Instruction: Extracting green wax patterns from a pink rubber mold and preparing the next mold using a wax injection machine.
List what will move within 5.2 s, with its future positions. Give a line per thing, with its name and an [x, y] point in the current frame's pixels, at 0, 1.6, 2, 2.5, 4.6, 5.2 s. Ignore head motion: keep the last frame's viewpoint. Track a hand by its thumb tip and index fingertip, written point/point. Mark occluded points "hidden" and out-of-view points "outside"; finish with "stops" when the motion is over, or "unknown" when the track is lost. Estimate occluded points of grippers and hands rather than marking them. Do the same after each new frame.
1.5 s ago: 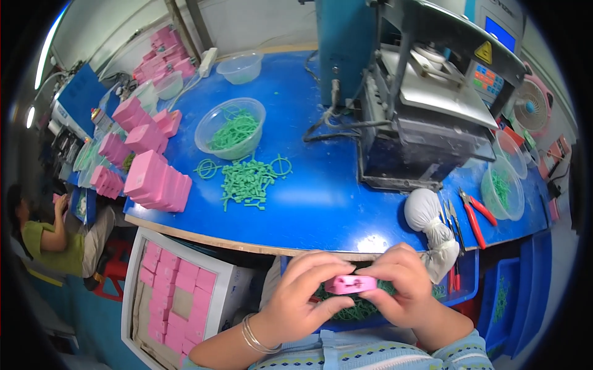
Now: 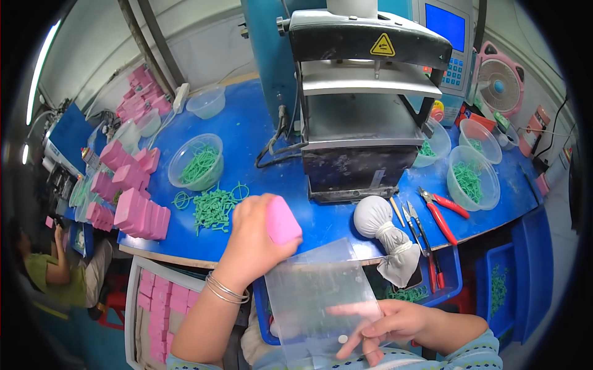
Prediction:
pink rubber mold: [283, 220] [362, 95] hidden hidden hidden hidden
pink rubber mold: hidden [281, 223] [280, 225] [269, 223] [159, 344] hidden
clear plastic plate: [322, 301] [364, 138] [362, 132] [370, 147] hidden [361, 140]
left hand: [298, 245]/[276, 200] [289, 241]/[270, 222] [290, 242]/[269, 227] [275, 236]/[258, 218] [181, 340]/[170, 333] [253, 325]/[276, 290]
right hand: [367, 331]/[333, 313] [439, 150]/[402, 139] [432, 141]/[410, 163] [410, 142]/[390, 165] [444, 140]/[441, 153] [268, 326]/[297, 297]

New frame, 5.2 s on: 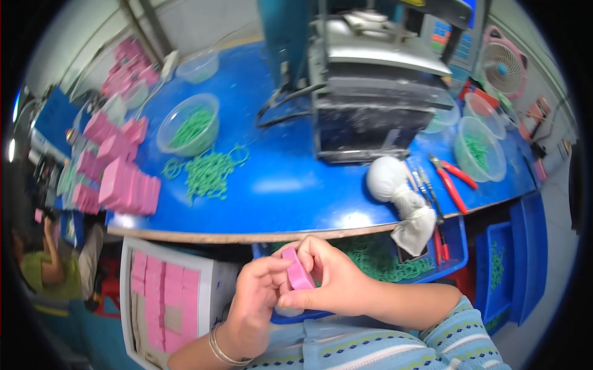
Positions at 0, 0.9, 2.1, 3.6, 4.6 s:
pink rubber mold: [297, 271] [276, 262] [293, 281] [302, 297] [308, 303]
green wax pattern: hidden [265, 245] [293, 271] [325, 322] [322, 262]
left hand: [268, 303]/[288, 260] [230, 223]/[281, 235] [259, 242]/[288, 241] [270, 252]/[305, 254] [320, 284]/[318, 261]
right hand: [282, 302]/[310, 267] [305, 293]/[312, 270] [301, 275]/[295, 265] [314, 312]/[303, 303] [320, 267]/[299, 252]

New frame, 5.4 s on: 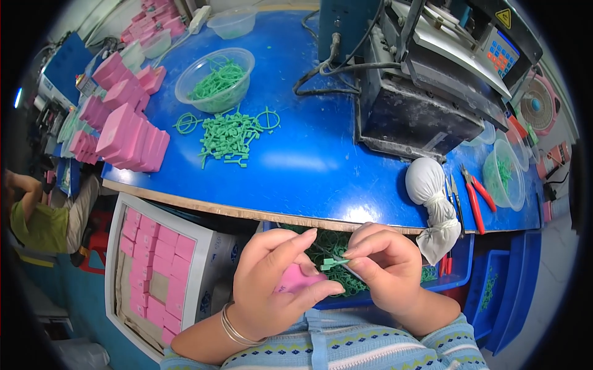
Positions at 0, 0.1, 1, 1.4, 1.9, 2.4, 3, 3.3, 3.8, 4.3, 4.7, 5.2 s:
pink rubber mold: hidden hidden hidden hidden [450, 43] [450, 43] [450, 43] [450, 43] [440, 207] [357, 168] [357, 168] [332, 169]
pink rubber mold: [298, 280] [301, 286] [329, 258] [315, 289] [303, 269] [339, 256] [350, 260] [319, 192] [330, 199] [362, 239] [380, 281] [487, 123]
clear plastic plate: [452, 92] [452, 92] [452, 92] [452, 92] [452, 92] [452, 92] [452, 92] [449, 89] [417, 240] [363, 257] [364, 269] [472, 211]
left hand: [330, 275]/[318, 239] [335, 284]/[323, 239] [323, 305]/[342, 226] [321, 323]/[314, 267] [256, 210]/[316, 259] [327, 255]/[323, 236] [337, 258]/[350, 239] [325, 215]/[306, 157] [350, 253]/[320, 148] [358, 281]/[363, 229] [372, 303]/[390, 306] [338, 206]/[328, 162]
right hand: [346, 266]/[348, 256] [349, 266]/[349, 257] [353, 240]/[309, 235] [326, 300]/[312, 282] [344, 274]/[350, 259] [348, 254]/[339, 237] [349, 267]/[368, 248] [494, 107]/[454, 109] [448, 290]/[413, 247] [382, 316]/[348, 281] [365, 309]/[345, 306] [512, 282]/[468, 229]

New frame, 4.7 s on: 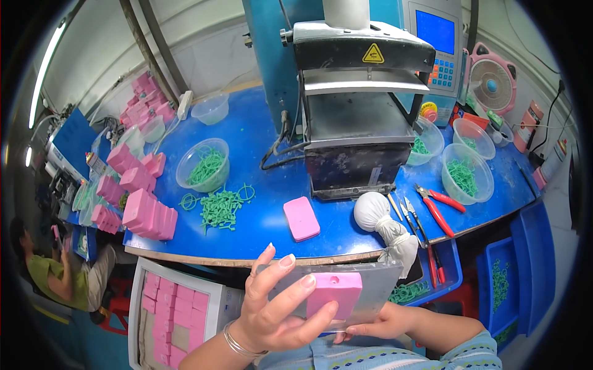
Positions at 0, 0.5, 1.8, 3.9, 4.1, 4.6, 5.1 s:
pink rubber mold: [301, 218] [301, 221] [299, 232] [167, 342] hidden hidden hidden
pink rubber mold: [332, 294] [383, 154] hidden hidden hidden hidden hidden
pink rubber mold: hidden hidden hidden hidden [179, 363] [294, 300] [317, 280]
clear plastic plate: [341, 294] [383, 227] [359, 148] hidden [366, 136] stops
left hand: [336, 315]/[336, 309] [311, 249]/[296, 217] [307, 250]/[283, 226] [186, 356]/[175, 345] [181, 358]/[169, 346] [284, 301]/[296, 278] [331, 307]/[305, 255]
right hand: [350, 327]/[332, 327] [457, 271]/[395, 240] [399, 140]/[382, 165] unknown

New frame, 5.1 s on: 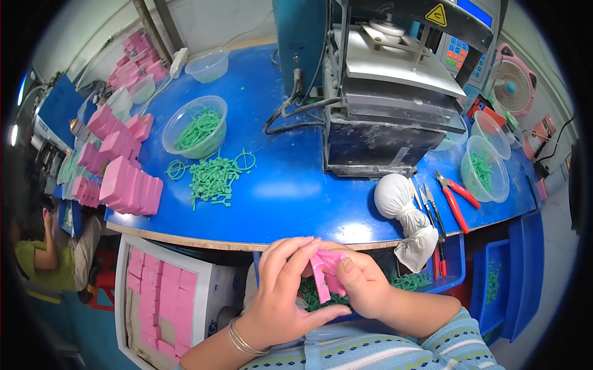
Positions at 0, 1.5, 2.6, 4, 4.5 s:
pink rubber mold: [328, 273] [305, 292] [322, 300] [295, 216] [295, 216]
green wax pattern: hidden [293, 284] [320, 328] [341, 274] [322, 289]
left hand: [340, 302]/[317, 244] [265, 251]/[283, 246] [278, 262]/[293, 255] [334, 290]/[327, 258] [320, 295]/[317, 280]
right hand: [337, 260]/[316, 285] [308, 292]/[293, 265] [321, 318]/[309, 311] [347, 278]/[336, 267] [336, 295]/[332, 282]

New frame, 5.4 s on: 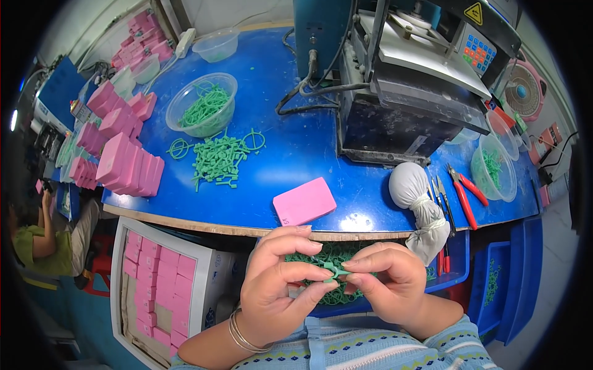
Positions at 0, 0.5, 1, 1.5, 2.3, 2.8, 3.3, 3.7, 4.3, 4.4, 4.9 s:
pink rubber mold: [304, 203] [304, 203] [304, 203] [304, 203] [304, 203] [313, 252] [290, 237] [289, 247] [304, 252] [306, 248] [278, 262]
green wax pattern: [336, 272] [200, 173] hidden hidden hidden [243, 184] stops
white cloth powder pouch: [417, 204] [417, 204] [417, 204] [417, 204] [417, 204] [417, 204] [417, 204] [411, 192] [409, 268] [330, 251] [445, 233]
left hand: [333, 285]/[324, 275] [214, 179]/[203, 168] [409, 280]/[423, 287] [412, 298]/[412, 288] [344, 256]/[337, 225] [299, 244]/[309, 216] [254, 214]/[305, 214] [246, 206]/[296, 226] [265, 212]/[310, 233] [264, 212]/[313, 217] [237, 289]/[270, 250]
right hand: [349, 279]/[345, 266] [350, 278]/[355, 246] outside outside outside [329, 305]/[323, 274] [331, 300]/[328, 277] [416, 213]/[431, 179] [355, 287]/[370, 246] [344, 287]/[355, 244] [387, 287]/[382, 256]

